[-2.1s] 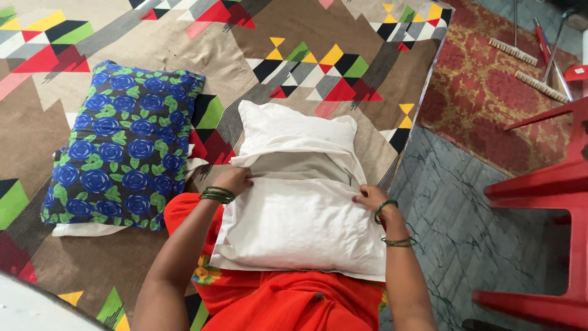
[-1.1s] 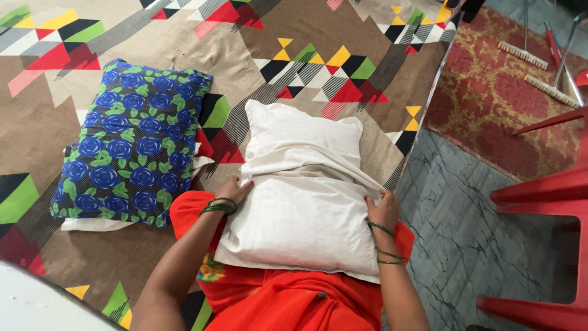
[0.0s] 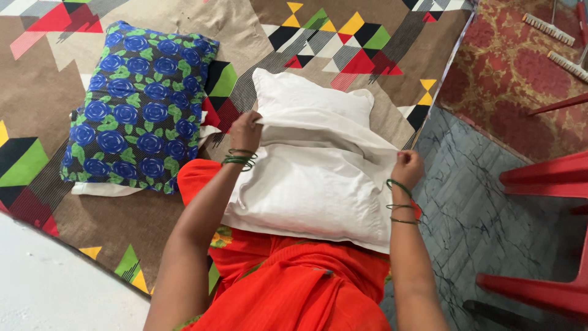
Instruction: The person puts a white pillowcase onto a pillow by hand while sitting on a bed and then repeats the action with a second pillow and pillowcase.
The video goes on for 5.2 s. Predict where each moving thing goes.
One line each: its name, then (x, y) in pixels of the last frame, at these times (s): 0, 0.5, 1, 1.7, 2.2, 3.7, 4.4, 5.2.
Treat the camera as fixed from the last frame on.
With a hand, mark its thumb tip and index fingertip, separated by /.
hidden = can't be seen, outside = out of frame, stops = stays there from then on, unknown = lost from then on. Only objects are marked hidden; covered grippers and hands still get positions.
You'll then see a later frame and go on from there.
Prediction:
left hand: (261, 122)/(260, 117) (251, 119)/(250, 126) (245, 131)/(242, 131) (243, 151)/(237, 146) (232, 157)/(238, 154) (256, 154)/(240, 144) (265, 158)/(255, 160) (253, 170)/(248, 168)
right hand: (400, 152)/(403, 152) (394, 149)/(392, 151) (383, 163)/(388, 160) (388, 176)/(387, 172) (401, 170)/(398, 165) (396, 165)/(399, 160) (374, 193)/(373, 184) (375, 166)/(368, 165)

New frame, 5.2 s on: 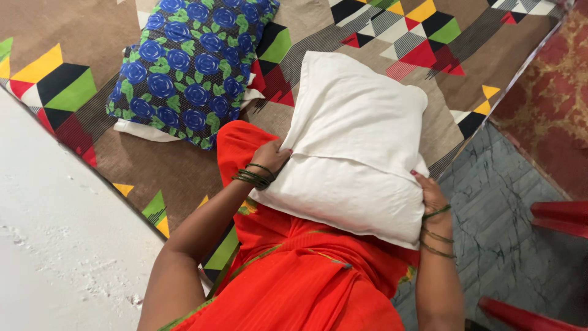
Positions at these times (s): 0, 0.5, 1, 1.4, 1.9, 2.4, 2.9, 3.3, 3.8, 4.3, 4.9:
pillow in white pillowcase: (351, 149) (410, 109) (268, 142) (262, 133) (271, 138) (279, 133) (364, 94) (362, 104) (354, 105) stops
left hand: (290, 151)/(285, 148) (337, 184)/(348, 187) (319, 226)/(330, 214) (285, 235)/(307, 211) (188, 147)/(164, 158) (182, 96)/(178, 92) (279, 66)/(272, 56) (277, 114)/(278, 107) (253, 119)/(257, 115) (246, 108)/(246, 99) (322, 131)/(309, 101)
right hand: (414, 175)/(407, 172) (464, 40)/(458, 33) (285, 94)/(281, 70) (294, 182)/(289, 152) (358, 132)/(353, 129) (355, 115)/(344, 112) (367, 133)/(362, 126) (383, 163)/(375, 165) (430, 168)/(429, 172) (464, 189)/(465, 193) (384, 144)/(409, 130)

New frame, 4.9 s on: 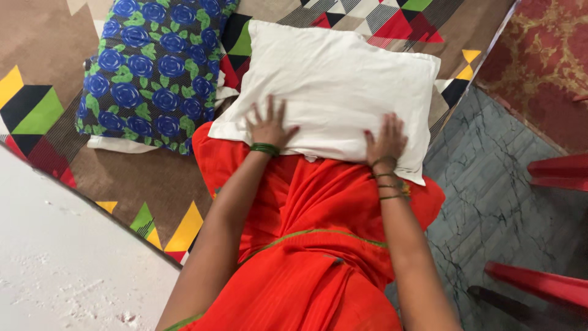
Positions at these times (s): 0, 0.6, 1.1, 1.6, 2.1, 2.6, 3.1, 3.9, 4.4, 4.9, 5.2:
pillow in white pillowcase: (333, 94) (344, 99) (342, 101) (286, 87) (140, 107) (140, 112) (70, 123) (39, 128) (19, 121) (29, 118) (48, 121)
blue floral pillow: (154, 70) (154, 70) (154, 70) (154, 70) (154, 70) (154, 70) (154, 70) (154, 70) (152, 39) (255, 54) (291, 79)
left hand: (300, 128)/(282, 99) (282, 116)/(250, 101) (274, 110)/(268, 105) (184, 74)/(174, 57) (43, 182)/(65, 168) (153, 144)/(142, 147) outside (136, 170)/(113, 135) (89, 162)/(41, 134) (97, 158)/(75, 128) (168, 165)/(158, 140)
right hand: (365, 131)/(388, 115) (426, 142)/(425, 148) (419, 136)/(421, 155) (386, 128)/(394, 110) (254, 147)/(254, 127) (280, 82)/(268, 98) (187, 130)/(179, 124) (196, 107)/(196, 110) (168, 82)/(180, 81) (310, 40)/(299, 40) (322, 98)/(327, 86)

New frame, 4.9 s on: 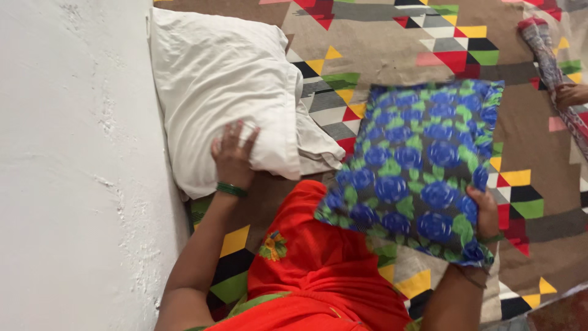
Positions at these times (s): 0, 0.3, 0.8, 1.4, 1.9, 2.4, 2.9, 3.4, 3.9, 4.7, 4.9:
pillow in white pillowcase: (228, 99) (235, 107) (236, 108) (242, 111) (206, 88) (214, 111) (226, 95) (216, 108) (221, 109) stops
blue floral pillow: (418, 167) (416, 192) (413, 187) stops
empty white pillowcase: (317, 145) (317, 145) (317, 145) (317, 145) (317, 145) (317, 145) (317, 145) (317, 145) (305, 127) (380, 192) (436, 232)
left hand: (248, 155)/(256, 129) (277, 187)/(286, 166) (200, 151)/(178, 151) (210, 136)/(193, 119) (229, 150)/(215, 121) (185, 163)/(166, 159) (181, 132)/(172, 114) (180, 152)/(158, 141) (273, 140)/(257, 109) (275, 135)/(260, 111) (277, 141)/(262, 118)
right hand: (470, 187)/(457, 178) (430, 223)/(439, 216) (336, 168)/(352, 150) (292, 164)/(307, 140) (265, 166)/(266, 141) (279, 164)/(291, 146) (293, 150)/(297, 138) (279, 170)/(282, 163) (310, 159)/(322, 147) (438, 234)/(429, 234) (502, 285)/(495, 281)

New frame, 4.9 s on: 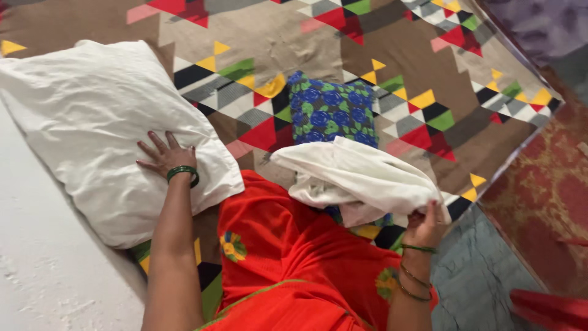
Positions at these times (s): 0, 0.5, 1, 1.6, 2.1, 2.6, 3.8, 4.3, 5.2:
blue floral pillow: (334, 124) (334, 124) (334, 124) (334, 124) (334, 124) (334, 124) (366, 159) (370, 161) (440, 208)
empty white pillowcase: (358, 179) (350, 189) (364, 189) (318, 184) (287, 215) (360, 299) (276, 111) (282, 111) (281, 114)
left hand: (195, 148)/(169, 130) (323, 183)/(316, 166) (296, 153)/(292, 127) (277, 151)/(242, 113) (347, 238)/(333, 192) (323, 246)/(317, 215) (295, 200)/(292, 178) (292, 189)/(296, 179) (295, 185)/(292, 181)
right hand: (425, 202)/(420, 201) (372, 228)/(372, 225) (451, 232)/(454, 229) (438, 208)/(448, 194) (370, 208)/(378, 196) (495, 249)/(496, 230) (368, 206)/(375, 206) (370, 193)/(361, 192) (416, 236)/(423, 237)

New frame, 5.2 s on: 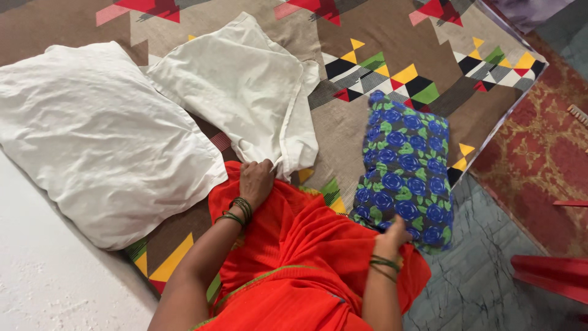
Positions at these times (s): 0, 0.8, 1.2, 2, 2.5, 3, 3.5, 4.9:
empty white pillowcase: (246, 97) (247, 100) (256, 112) (300, 142) (307, 157) (285, 148) (305, 150) (302, 135)
left hand: (274, 170)/(271, 166) (290, 180)/(291, 174) (313, 209)/(315, 206) (233, 141)/(234, 143) (283, 175)/(280, 159) (305, 155)/(313, 152) (336, 182)/(346, 172) (206, 167)/(209, 163)
right hand: (397, 210)/(404, 211) (344, 168)/(336, 170) (306, 181)/(303, 174) (403, 177)/(402, 153) (418, 191)/(411, 181) (356, 194)/(363, 186) (354, 192)/(361, 180) (372, 201)/(368, 190)

